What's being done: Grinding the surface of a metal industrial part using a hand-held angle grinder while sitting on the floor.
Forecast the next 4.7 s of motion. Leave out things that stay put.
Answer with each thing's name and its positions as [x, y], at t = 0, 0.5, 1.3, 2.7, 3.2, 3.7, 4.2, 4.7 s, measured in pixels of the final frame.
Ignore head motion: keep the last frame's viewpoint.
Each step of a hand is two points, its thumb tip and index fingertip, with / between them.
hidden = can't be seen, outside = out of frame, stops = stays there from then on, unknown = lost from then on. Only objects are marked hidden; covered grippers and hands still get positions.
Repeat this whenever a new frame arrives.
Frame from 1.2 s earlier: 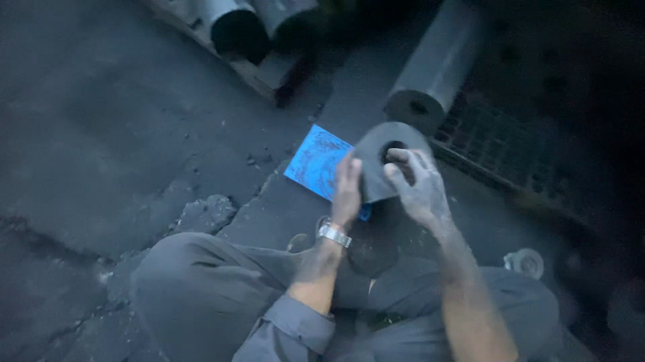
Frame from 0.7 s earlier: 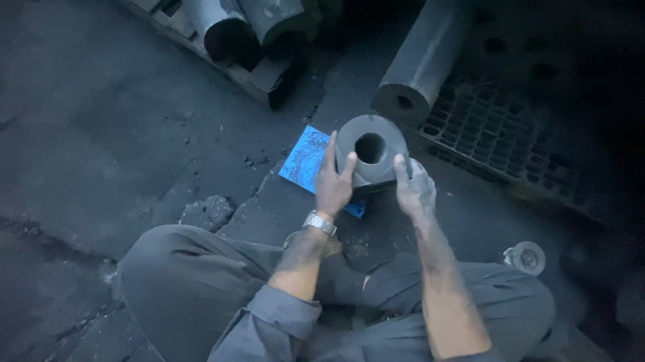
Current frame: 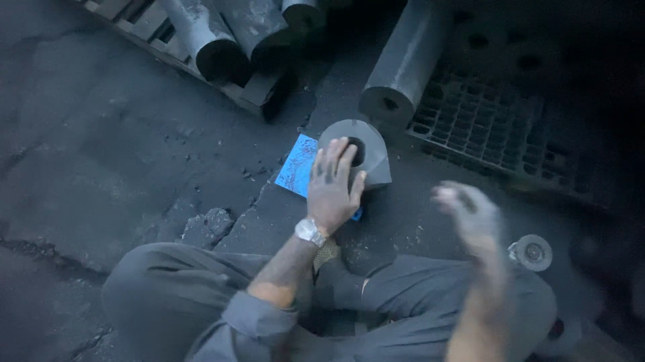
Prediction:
teal angle grinder with green disc: [528, 254] [528, 254] [596, 216] hidden hidden hidden [453, 201] [432, 208]
left hand: [362, 176]/[347, 145] [344, 201]/[352, 171] [360, 196]/[363, 167] [421, 275]/[436, 267] [317, 204]/[330, 205] [393, 232]/[400, 228] [441, 288]/[422, 242] [414, 313]/[406, 249]
right hand: [444, 196]/[446, 190] [551, 285]/[560, 297] [561, 245]/[596, 240] [605, 254]/[610, 213] unknown

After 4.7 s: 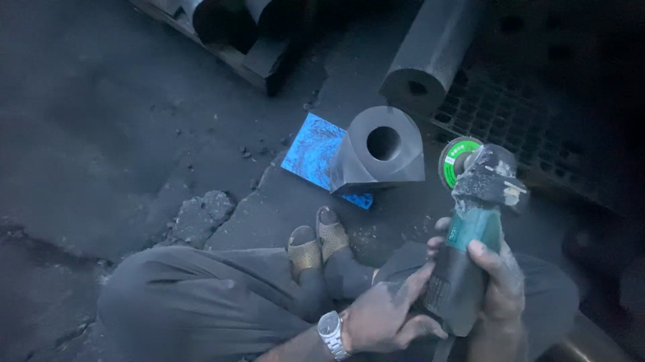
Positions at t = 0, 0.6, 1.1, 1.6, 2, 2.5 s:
teal angle grinder with green disc: [474, 226] [439, 228] [415, 236] [406, 231] [396, 229] [397, 227]
left hand: [438, 337]/[430, 263] [430, 293]/[422, 254] [408, 275]/[416, 260] [398, 268]/[409, 249] [392, 271]/[402, 247] [387, 267]/[399, 247]
right hand: [474, 243]/[453, 220] [438, 243]/[419, 227] [423, 240]/[405, 234] [412, 236]/[397, 233] [402, 236]/[392, 231] [398, 235]/[389, 233]

